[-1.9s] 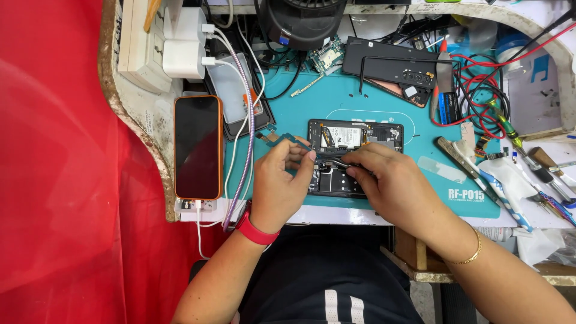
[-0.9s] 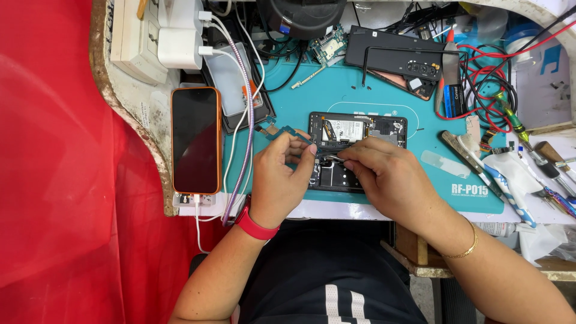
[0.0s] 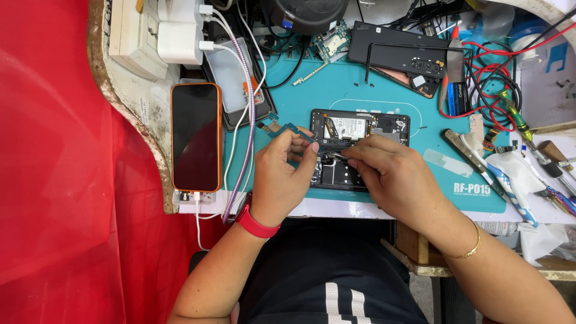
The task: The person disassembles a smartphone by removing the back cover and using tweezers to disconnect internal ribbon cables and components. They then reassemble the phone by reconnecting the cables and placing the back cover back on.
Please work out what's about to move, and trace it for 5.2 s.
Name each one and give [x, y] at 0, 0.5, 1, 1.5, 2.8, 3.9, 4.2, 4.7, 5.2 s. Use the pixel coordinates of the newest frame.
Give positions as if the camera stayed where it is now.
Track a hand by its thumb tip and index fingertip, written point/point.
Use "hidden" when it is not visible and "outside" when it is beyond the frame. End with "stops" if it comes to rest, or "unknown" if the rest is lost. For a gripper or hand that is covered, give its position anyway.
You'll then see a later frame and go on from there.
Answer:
metal tweezers: [337, 157] [334, 157] [334, 155] [335, 154] [333, 154] [339, 154] [340, 144] [336, 147] [336, 149]
right hand: [352, 157]/[344, 156] [344, 157]/[336, 156] [346, 155]/[337, 155] [346, 155]/[337, 155] [346, 155]/[337, 154] [351, 156]/[342, 153] [330, 150]/[333, 145] [324, 151]/[325, 147] [331, 149]/[323, 149]

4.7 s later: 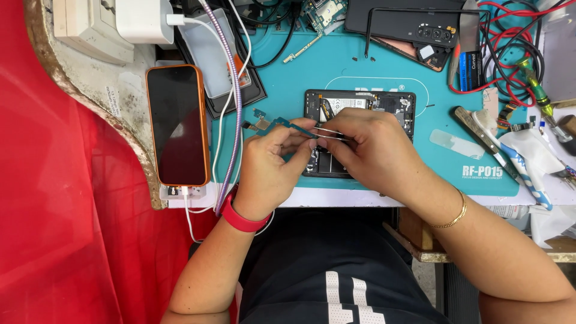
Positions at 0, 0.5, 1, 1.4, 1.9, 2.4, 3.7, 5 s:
metal tweezers: [333, 134] [334, 136] [329, 138] [325, 143] [326, 142] [326, 141] [331, 140] [439, 135]
narrow teal circuit board: [279, 121] [279, 121] [271, 116] [270, 115] [272, 116] [269, 114] [274, 117] [368, 138]
left hand: [312, 143]/[313, 129] [311, 140]/[314, 125] [306, 134]/[305, 125] [307, 135]/[303, 125] [307, 135]/[305, 126] [308, 136]/[303, 126] [309, 138]/[306, 129] [333, 129]/[343, 129]
right hand: [321, 139]/[321, 134] [328, 137]/[319, 137] [322, 143]/[323, 139] [320, 144]/[317, 141] [319, 144]/[320, 141] [321, 144]/[321, 140] [323, 141]/[317, 138] [410, 134]/[407, 123]

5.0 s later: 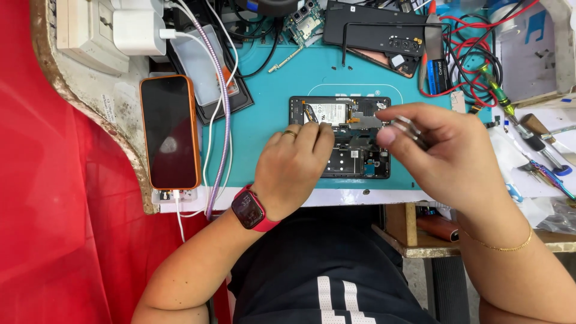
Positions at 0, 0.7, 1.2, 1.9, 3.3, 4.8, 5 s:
metal tweezers: [408, 131] [407, 124] [396, 151] [397, 141] [393, 153] [398, 152] [398, 147]
narrow teal circuit board: [347, 137] [352, 132] [360, 145] [367, 142] [368, 146] stops
left hand: [314, 130]/[323, 130] [318, 145]/[307, 131] [298, 148]/[307, 138] [347, 165]/[361, 139] [344, 164]/[359, 147] [358, 140]/[358, 149] [348, 144]/[353, 155]
right hand: [382, 130]/[380, 121] [387, 124]/[382, 127] [384, 166]/[383, 143] [386, 142]/[388, 138] [385, 154]/[388, 151] [387, 153]/[389, 152] [385, 146]/[390, 147]

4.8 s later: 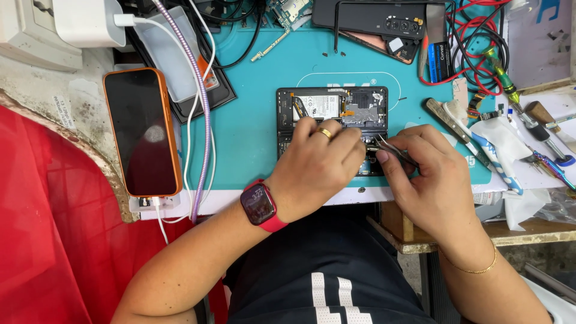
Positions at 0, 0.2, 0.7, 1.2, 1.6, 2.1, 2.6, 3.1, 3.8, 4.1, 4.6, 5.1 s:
metal tweezers: [396, 151] [396, 145] [397, 139] [392, 148] [383, 159] [384, 156] [412, 149] [404, 177] [398, 176] [402, 171] [423, 131] [439, 150]
narrow teal circuit board: [370, 148] [368, 144] [373, 145] [368, 147] [366, 148] [370, 148] [375, 148] [378, 148] [378, 146] [375, 147] [352, 143] [310, 139]
left hand: [353, 139]/[353, 149] [342, 143]/[347, 155] [349, 139]/[351, 151] [337, 143]/[350, 149] [335, 140]/[346, 148] [340, 140]/[353, 146] [360, 147]/[370, 141] [349, 144]/[366, 144] [353, 142]/[366, 143] [359, 150]/[364, 141] [275, 152]/[277, 137] [278, 152]/[282, 141]
right hand: [384, 152]/[387, 150] [382, 145]/[387, 145] [384, 137]/[386, 134] [382, 150]/[386, 149] [381, 162]/[382, 156] [386, 159]/[385, 153] [424, 158]/[410, 139] [410, 184]/[403, 182] [399, 178]/[393, 179] [406, 176]/[401, 176] [425, 145]/[423, 134] [339, 148]/[316, 135]

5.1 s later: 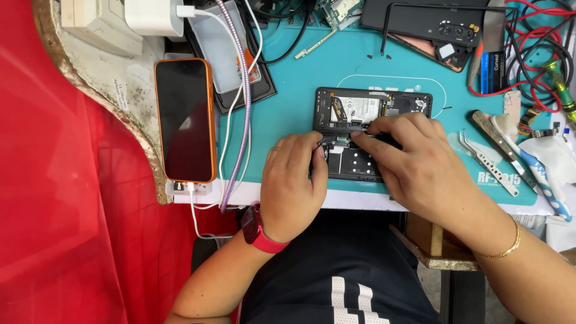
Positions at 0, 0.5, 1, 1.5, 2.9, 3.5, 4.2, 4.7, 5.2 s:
metal tweezers: [489, 165] [489, 165] [480, 151] [356, 165] [348, 156] [354, 157] [364, 127] [354, 131] [343, 130]
narrow teal circuit board: [347, 140] [360, 145] [384, 146] stops
left hand: [315, 150]/[320, 139] [309, 157]/[327, 142] [312, 160]/[324, 146] [311, 162]/[323, 144] [309, 160]/[322, 144] [306, 163]/[329, 138] [305, 164]/[328, 147] stops
right hand: [377, 152]/[355, 137] [375, 152]/[366, 134] [498, 166]/[494, 153] [370, 177]/[367, 167] [366, 167]/[359, 163] [372, 169]/[366, 160] [355, 135]/[361, 130] [348, 138]/[355, 128] [344, 138]/[349, 128]

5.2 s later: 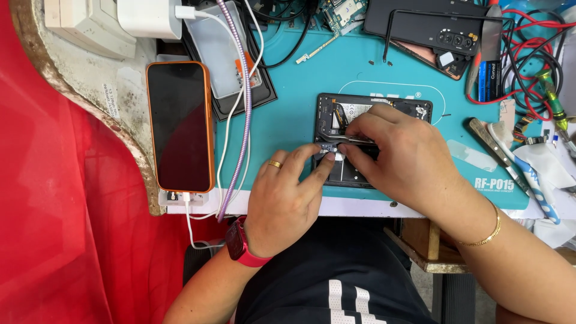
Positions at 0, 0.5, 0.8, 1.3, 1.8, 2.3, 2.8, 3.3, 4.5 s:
metal tweezers: [347, 139] [335, 144] [331, 142] [339, 134] [423, 138] [375, 200] [375, 200] [420, 167] [347, 189]
left hand: [312, 172]/[332, 154] [309, 173]/[327, 160] [307, 173]/[325, 160] [302, 177]/[317, 173] [315, 179]/[332, 156] [320, 159]/[325, 138] [318, 160]/[318, 138] [318, 177]/[337, 157] [318, 175]/[332, 155]
right hand: [347, 146]/[352, 136] [338, 146]/[349, 140] [336, 149]/[350, 139] [335, 145]/[337, 130] [422, 142]/[424, 139] [383, 193]/[373, 186] [370, 172]/[356, 176] [445, 159]/[427, 161] [369, 172]/[365, 177]

